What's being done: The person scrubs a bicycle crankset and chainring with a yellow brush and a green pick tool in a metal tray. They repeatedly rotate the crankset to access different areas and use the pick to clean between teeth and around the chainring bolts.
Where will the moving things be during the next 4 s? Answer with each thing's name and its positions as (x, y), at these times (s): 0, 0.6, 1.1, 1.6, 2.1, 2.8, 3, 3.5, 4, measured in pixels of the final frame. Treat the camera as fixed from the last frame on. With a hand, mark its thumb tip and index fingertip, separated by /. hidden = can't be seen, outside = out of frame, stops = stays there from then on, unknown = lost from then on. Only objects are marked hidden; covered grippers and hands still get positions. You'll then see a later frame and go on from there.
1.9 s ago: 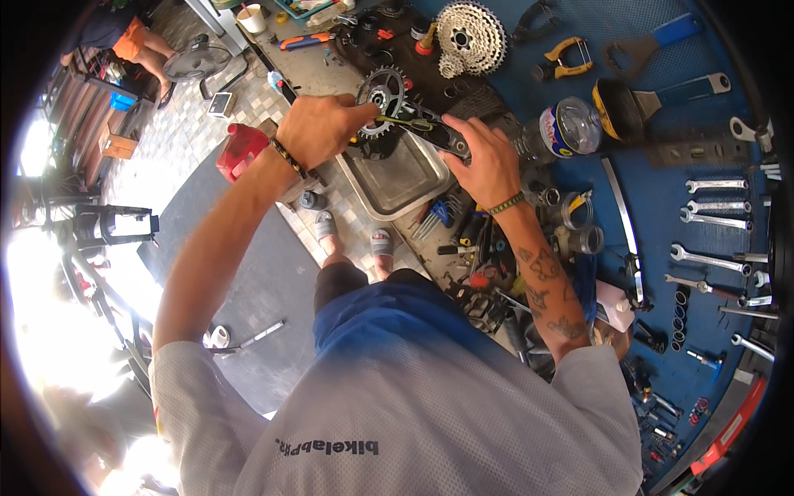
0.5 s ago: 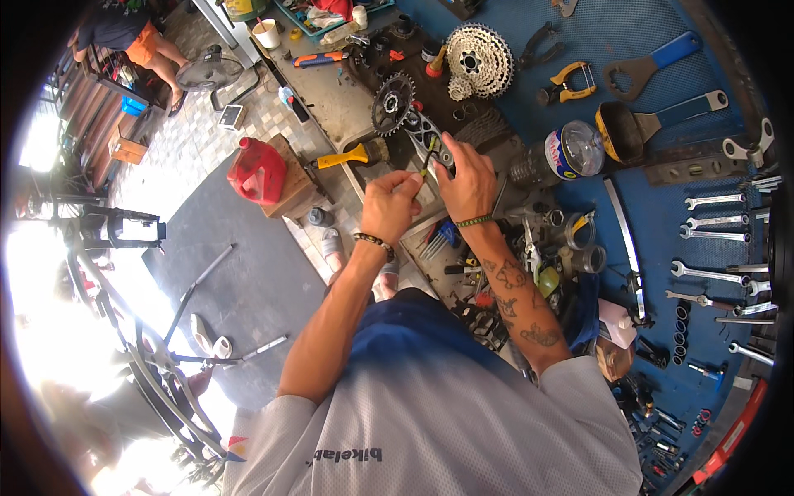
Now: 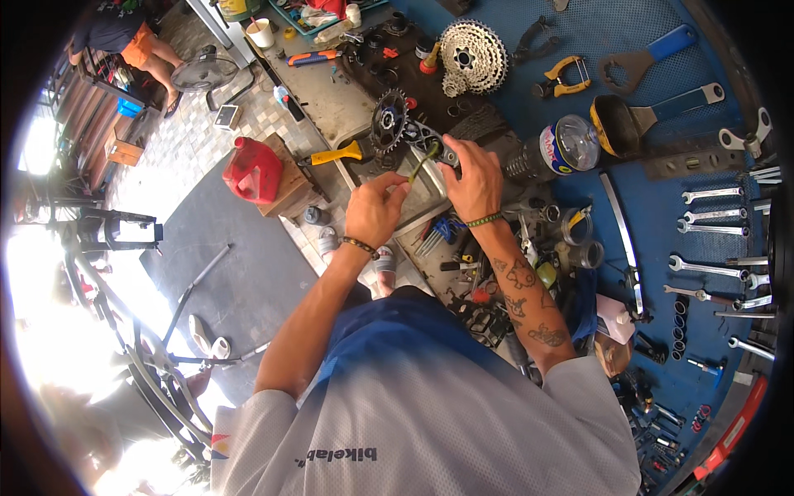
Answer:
black crankset with chainring: (407, 129) (420, 108) (413, 108) (408, 114) (413, 113) (409, 118) (404, 119) (407, 124) (420, 127)
thin green toothbrush-like pick: (421, 164) (416, 124) (409, 146) (398, 146) (405, 146) (399, 136) (404, 143) (411, 144) (375, 178)
left hand: (400, 184)/(398, 179) (379, 139)/(391, 127) (396, 171)/(393, 167) (381, 166)/(374, 159) (390, 167)/(385, 161) (378, 154)/(375, 150) (391, 163)/(384, 162) (398, 168)/(393, 167) (364, 190)/(361, 185)
right hand: (443, 164)/(446, 136) (460, 149)/(466, 119) (447, 149)/(456, 120) (445, 154)/(451, 125) (451, 153)/(457, 126) (451, 157)/(456, 129) (444, 157)/(449, 128) (448, 161)/(452, 132) (459, 160)/(467, 134)

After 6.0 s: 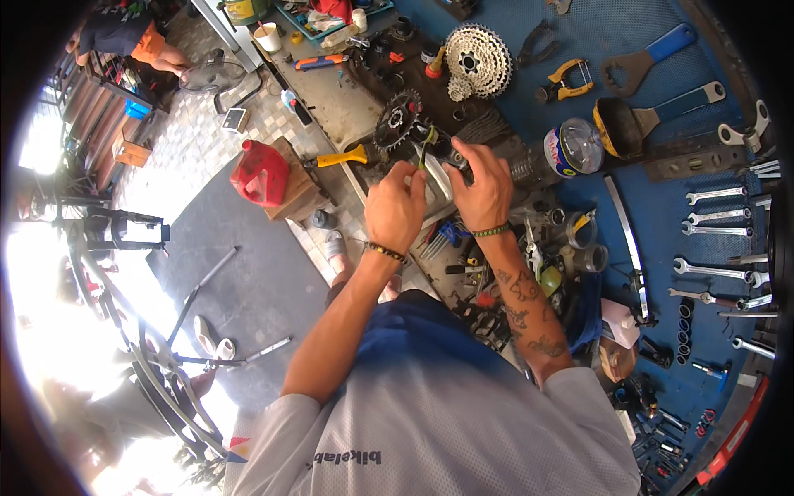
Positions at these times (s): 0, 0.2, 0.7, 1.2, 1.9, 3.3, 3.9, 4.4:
black crankset with chainring: (413, 129) (414, 129) (415, 134) (413, 154) (426, 132) (430, 172) (426, 172) (423, 172)
thin green toothbrush-like pick: (422, 154) (424, 155) (419, 159) (427, 141) (423, 156) (397, 163) (397, 125) (397, 96)
left hand: (417, 172)/(412, 174) (419, 172)/(413, 174) (404, 176)/(399, 170) (381, 123)/(406, 113) (405, 173)/(403, 172) (389, 171)/(382, 167) (399, 169)/(396, 167) (356, 113)/(340, 97)
right hand: (449, 168)/(456, 139) (449, 165)/(453, 137) (452, 164)/(455, 136) (463, 171)/(459, 140) (459, 159)/(464, 134) (474, 206)/(477, 177) (449, 209)/(457, 182) (444, 209)/(456, 179)

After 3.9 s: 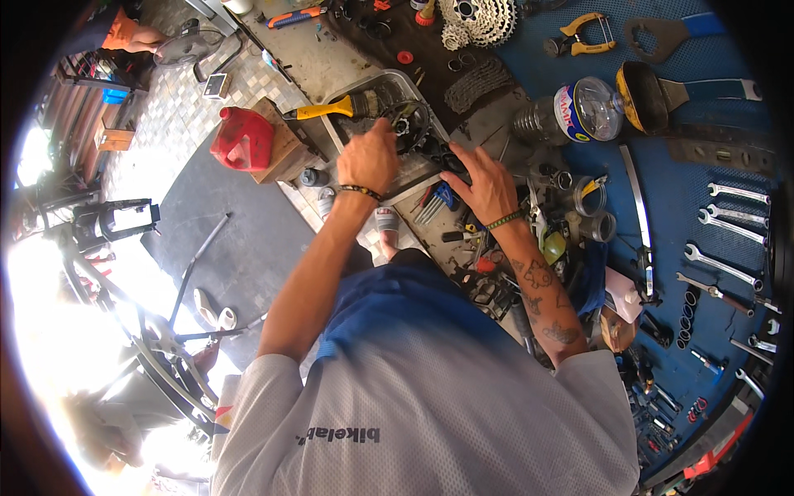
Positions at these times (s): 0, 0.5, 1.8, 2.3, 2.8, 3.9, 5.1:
black crankset with chainring: (419, 134) (416, 134) (411, 134) (421, 140) (411, 137) (417, 129) (444, 75)
thin green toothbrush-like pick: (383, 84) (381, 51) (381, 51) (381, 51) (381, 51) (381, 51) hidden
yellow-handled paintbrush: (335, 108) (335, 108) (375, 74) (408, 126) (419, 91) (332, 116) (340, 116)
left hand: (389, 131)/(386, 129) (339, 72)/(319, 56) (389, 75)/(377, 89) (402, 131)/(415, 114) (422, 102)/(407, 95) (337, 104)/(334, 117) (345, 151)/(342, 159)
right hand: (446, 175)/(454, 145) (441, 175)/(453, 141) (442, 171)/(448, 138) (440, 172)/(447, 137) (441, 170)/(446, 136) (449, 172)/(461, 138) (457, 102)/(479, 83)

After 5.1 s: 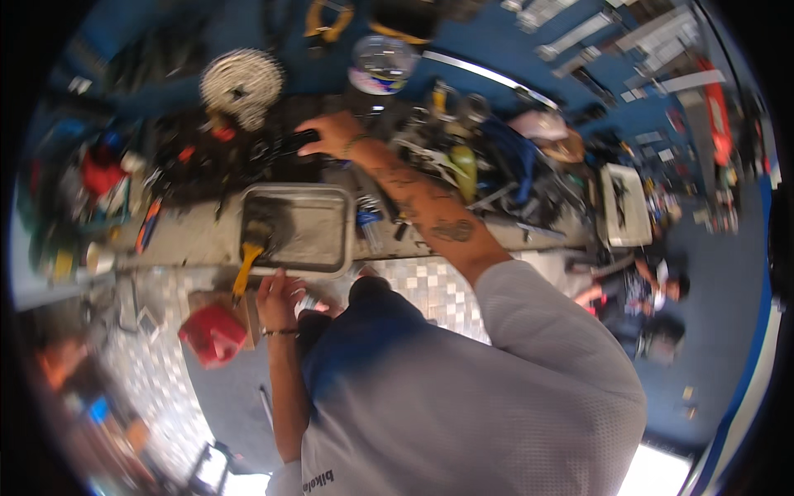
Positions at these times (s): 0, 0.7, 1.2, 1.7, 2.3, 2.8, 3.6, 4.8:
black rear derailleur: hidden (561, 210) (556, 209) (560, 236) (568, 247) (554, 242) (348, 263) hidden
left hand: (279, 268)/(284, 275) (290, 297)/(294, 291) (447, 273)/(443, 273) (551, 250)/(539, 237) (540, 255)/(536, 240) (528, 252)/(526, 244) (312, 265)/(312, 259) (292, 141)/(276, 144)
right hand: (302, 156)/(299, 127) (503, 196)/(513, 194) (544, 213)/(552, 216) (556, 237)/(542, 233) (551, 243)/(532, 236) (547, 233)/(522, 233) (345, 243)/(313, 247) (297, 146)/(285, 122)

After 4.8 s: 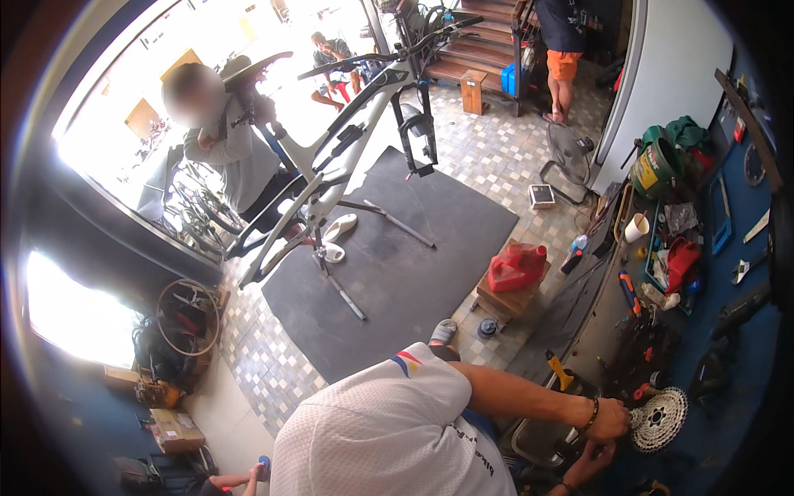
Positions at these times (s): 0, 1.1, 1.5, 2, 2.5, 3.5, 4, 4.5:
yellow-handled paintbrush: (562, 374) (569, 380) (581, 392) (586, 391) (574, 401) (580, 396) (582, 401) (589, 382)
left hand: (604, 445)/(610, 432) (571, 367)/(562, 359) (578, 395)/(582, 387) (580, 396)/(587, 390) (573, 404)/(578, 399) (576, 400)/(580, 394) (575, 406)/(584, 402) (582, 397)/(585, 391)
right hand: (594, 441)/(613, 437) (618, 407)/(611, 400) (614, 403)/(612, 393) (606, 400)/(609, 392) (616, 406)/(617, 393) (608, 406)/(615, 394) stops

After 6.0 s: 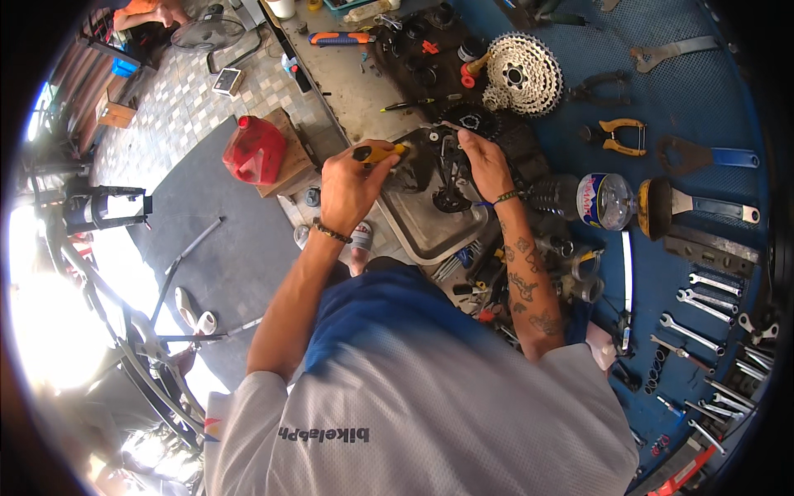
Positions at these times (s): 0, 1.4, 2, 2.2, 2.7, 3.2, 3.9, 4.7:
thin green toothbrush-like pick: (414, 103) (414, 103) (414, 103) (414, 103) (414, 103) (414, 103) (415, 106) (444, 167)
yellow-handled paintbrush: (387, 154) (403, 195) (389, 157) (387, 159) (375, 158) (373, 145) (382, 154) (382, 154)
black rear derailleur: (449, 167) (449, 183) (440, 160) (443, 156) (463, 159) (467, 191) (466, 193) (452, 184)
left hand: (396, 156)/(393, 146) (413, 199)/(418, 184) (398, 160)/(397, 149) (392, 159)/(394, 151) (384, 154)/(380, 159) (357, 127)/(342, 148) (396, 113)/(398, 106) (421, 190)/(427, 177)
right hand: (458, 127)/(452, 128) (442, 137)/(458, 160) (463, 128)/(449, 131) (469, 128)/(452, 122) (489, 134)/(473, 125) (502, 160)/(479, 168) (508, 162)/(477, 179) (492, 149)/(458, 161)

